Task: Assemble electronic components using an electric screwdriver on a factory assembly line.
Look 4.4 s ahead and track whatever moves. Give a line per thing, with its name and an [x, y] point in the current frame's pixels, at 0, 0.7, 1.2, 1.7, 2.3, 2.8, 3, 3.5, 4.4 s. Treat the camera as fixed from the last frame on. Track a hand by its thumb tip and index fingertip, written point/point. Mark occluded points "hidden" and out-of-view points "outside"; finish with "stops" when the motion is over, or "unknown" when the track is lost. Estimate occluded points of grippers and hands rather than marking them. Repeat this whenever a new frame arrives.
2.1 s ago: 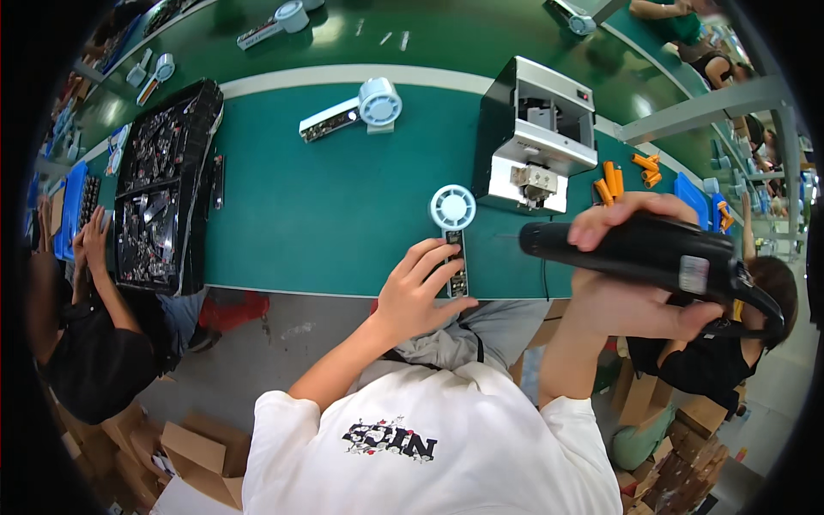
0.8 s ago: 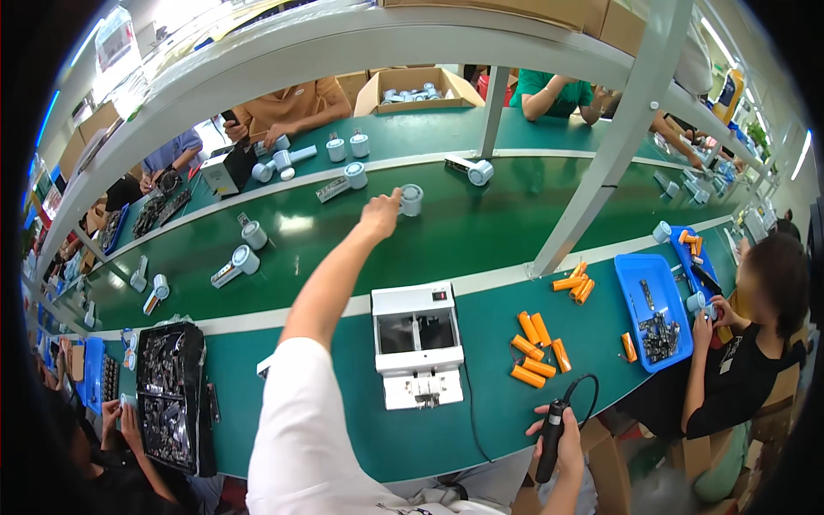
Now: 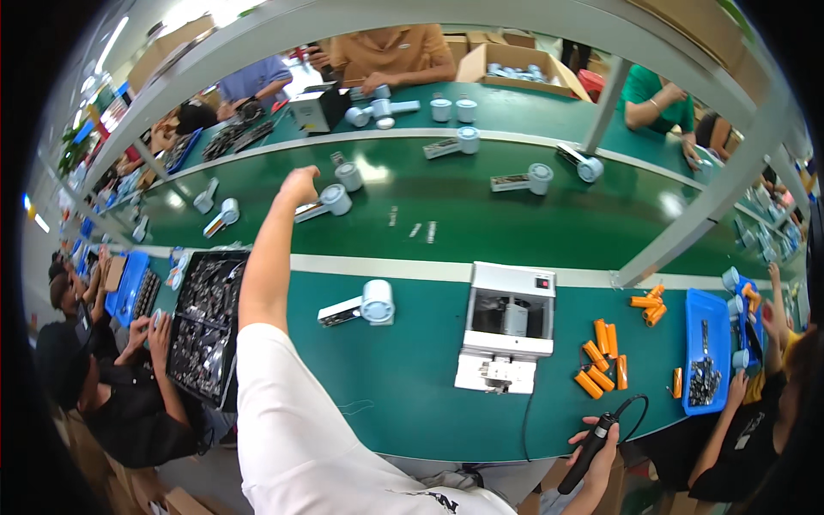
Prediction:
black electric screwdriver: [587, 453] [588, 451] [580, 450] [602, 466] [570, 383] [555, 380] [517, 412] [468, 416] [455, 430]
light blue handheld fan: [327, 202] [347, 226] [428, 399] [430, 400] [435, 399] stops
left hand: [312, 195]/[317, 176] [336, 257]/[321, 253] [431, 422]/[413, 423] [430, 454]/[429, 429] [451, 449]/[444, 426] stops
right hand: [621, 423]/[589, 422] [623, 418]/[591, 417] [612, 415]/[584, 419] [651, 456]/[612, 433] [657, 399]/[580, 334] [641, 392]/[560, 340] [599, 444]/[527, 369] [532, 454]/[474, 373] [476, 489]/[462, 385]

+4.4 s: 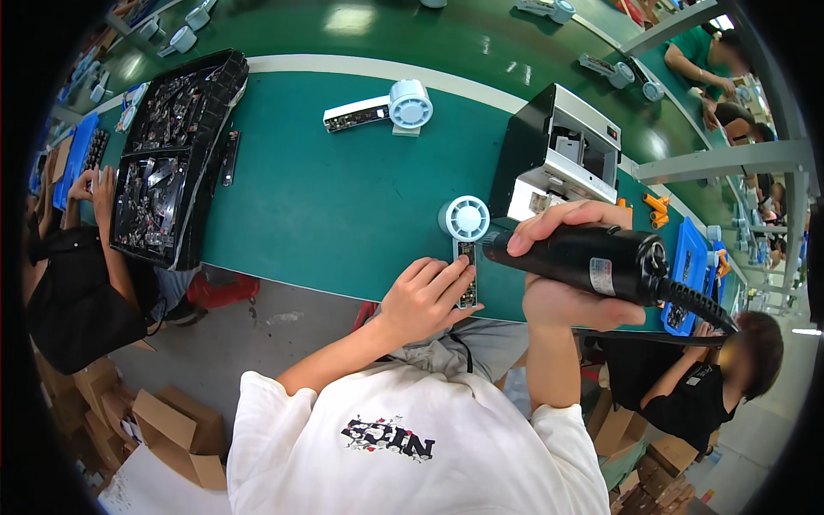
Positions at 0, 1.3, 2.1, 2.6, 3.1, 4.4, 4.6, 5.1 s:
black electric screwdriver: [582, 259] [641, 260] [589, 346] [568, 367] [658, 216] [599, 332] [608, 323] [650, 227]
right hand: [638, 337]/[571, 205] [718, 302]/[656, 217] [638, 431]/[607, 309] [588, 457]/[567, 334] [740, 257]/[665, 169] [640, 401]/[602, 293] [666, 383]/[614, 279] [732, 272]/[659, 181]

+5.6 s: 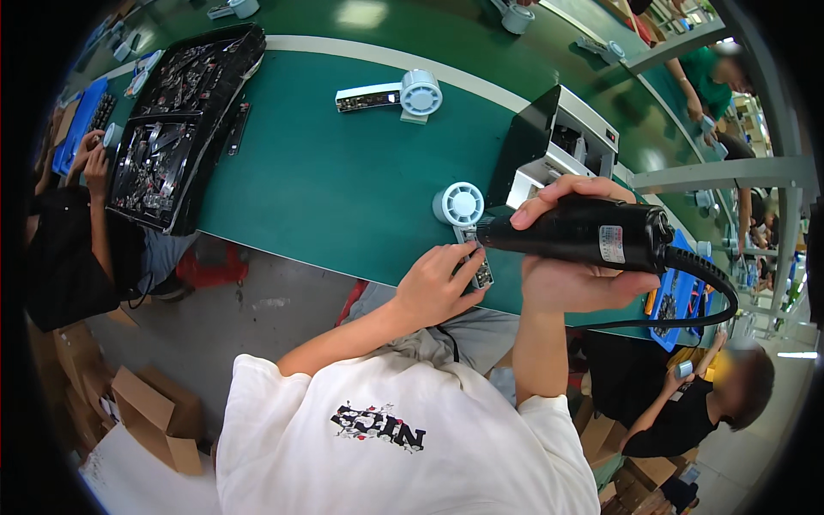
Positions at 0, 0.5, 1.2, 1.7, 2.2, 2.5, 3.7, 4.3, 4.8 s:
black electric screwdriver: [577, 234] [569, 230] [552, 257] [568, 316] [563, 313] [562, 317] [576, 307] [566, 315] [568, 313]
light blue handheld fan: [465, 227] [463, 226] [462, 224] [473, 233] [621, 98] [555, 1] [538, 19] stops
light blue handheld fan: [237, 6] [237, 6] [237, 6] [237, 6] [237, 6] [237, 6] [237, 6] [352, 3] [448, 208]
left hand: [481, 288]/[481, 253] [480, 289]/[480, 254] [477, 288]/[476, 253] [493, 270]/[477, 243] [465, 108]/[471, 88] [470, 10]/[482, 9] [253, 14]/[255, 13] [345, 25]/[316, 25] [452, 232]/[427, 238]
right hand: [661, 301]/[584, 179] [654, 288]/[571, 176] [607, 329]/[533, 196] [611, 290]/[573, 286] [593, 290]/[560, 287] [592, 291]/[560, 289] [609, 291]/[579, 286] [607, 295]/[573, 289] [606, 289]/[571, 284]

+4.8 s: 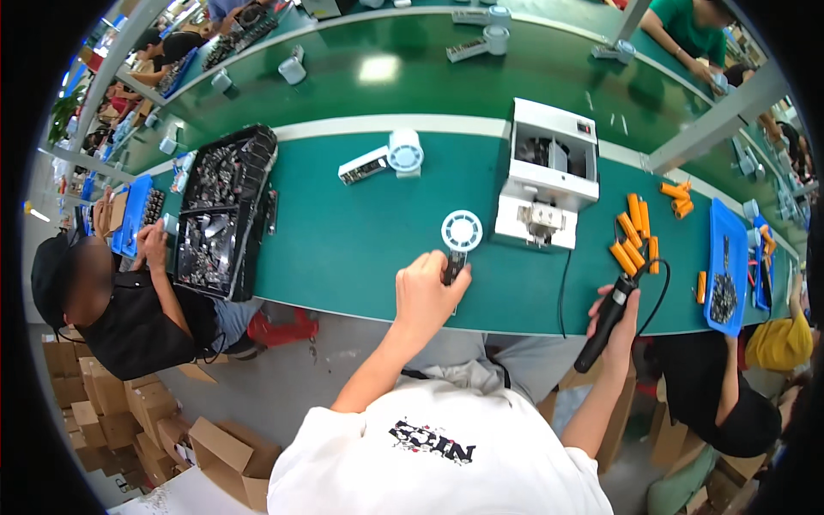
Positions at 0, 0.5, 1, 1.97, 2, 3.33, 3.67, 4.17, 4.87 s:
black electric screwdriver: [605, 323] [648, 280] [629, 205] [537, 227] [537, 227] [524, 230] [555, 243] [651, 201] [615, 224]
light blue handheld fan: [458, 247] [463, 254] [468, 253] stops
left hand: [466, 268]/[442, 278] [470, 318]/[467, 281] [489, 315]/[475, 279] [491, 313]/[475, 281] [491, 313]/[476, 281] [487, 314]/[477, 277] [484, 315]/[483, 278] [499, 307]/[491, 276] [494, 308]/[487, 276]
right hand: [640, 290]/[604, 293] [719, 286]/[656, 240] [715, 232]/[631, 155] [621, 259]/[539, 179] [619, 258]/[539, 179] [591, 272]/[504, 201] [650, 268]/[555, 193] [730, 219]/[653, 152] [701, 247]/[607, 184]

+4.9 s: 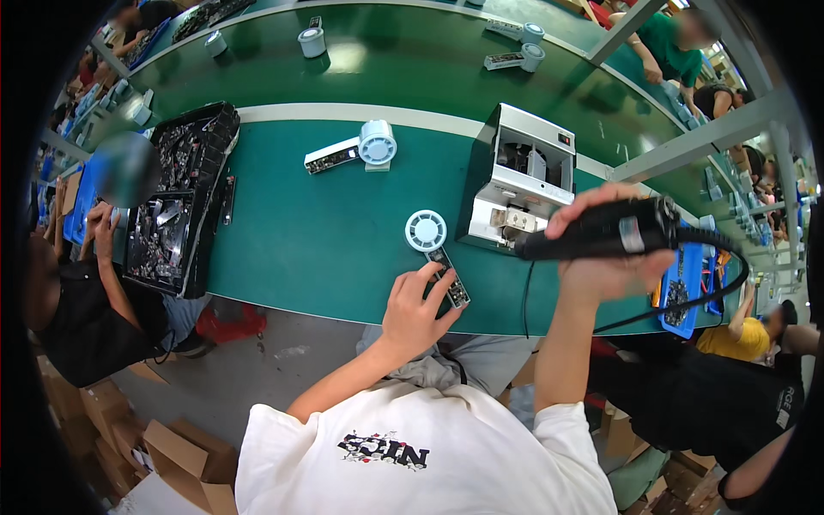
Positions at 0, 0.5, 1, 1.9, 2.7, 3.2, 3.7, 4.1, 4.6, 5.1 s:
black electric screwdriver: [600, 232] [549, 323] [541, 324] [617, 250] [567, 304] [566, 308] [550, 318] [596, 294] [595, 237] [511, 233]
right hand: [682, 260]/[592, 192] [618, 380]/[555, 282] [604, 390]/[545, 284] [702, 321]/[633, 199] [648, 360]/[577, 262] [639, 365]/[572, 264] [601, 393]/[545, 282] [676, 352]/[615, 246] [688, 267]/[604, 189] [615, 273]/[515, 180]

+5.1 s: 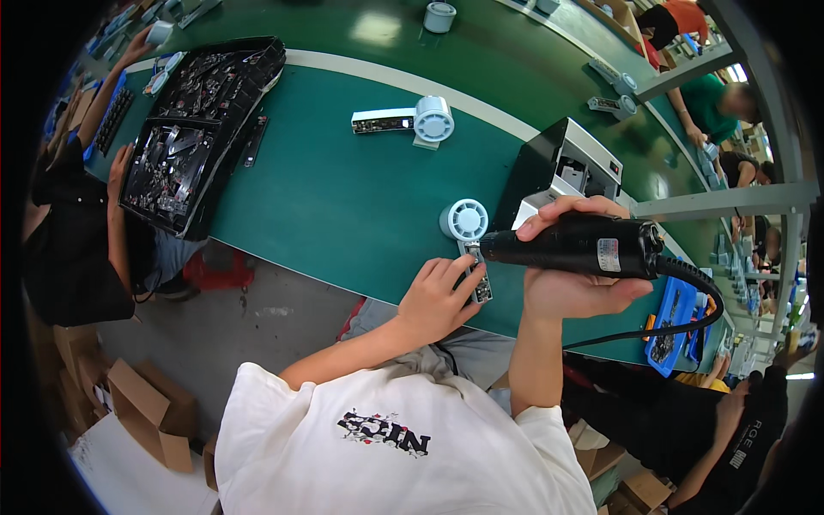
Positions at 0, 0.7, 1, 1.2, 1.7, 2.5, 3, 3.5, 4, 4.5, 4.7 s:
black electric screwdriver: [574, 247] [570, 251] [564, 246] [557, 254] [566, 284] [567, 334] stops
light blue handheld fan: [469, 239] [468, 241] [469, 241] [470, 242] [475, 238] [471, 238] [460, 220] [543, 54] [558, 59] [564, 65] [566, 68]
left hand: [478, 301]/[484, 268] [478, 304]/[484, 268] [478, 304]/[484, 269] [478, 304]/[484, 269] [482, 301]/[488, 268] [484, 265]/[481, 243] [469, 252]/[463, 232] [549, 78]/[540, 64] [562, 76]/[558, 67] [565, 82]/[563, 63] [521, 41]/[509, 15]
right hand: [658, 304]/[585, 199] [647, 321]/[574, 202] [640, 310]/[566, 198] [618, 325]/[548, 206] [623, 353]/[568, 220] [604, 305]/[571, 301] [595, 308]/[561, 307] [604, 310]/[568, 306] [608, 316]/[568, 308] stops

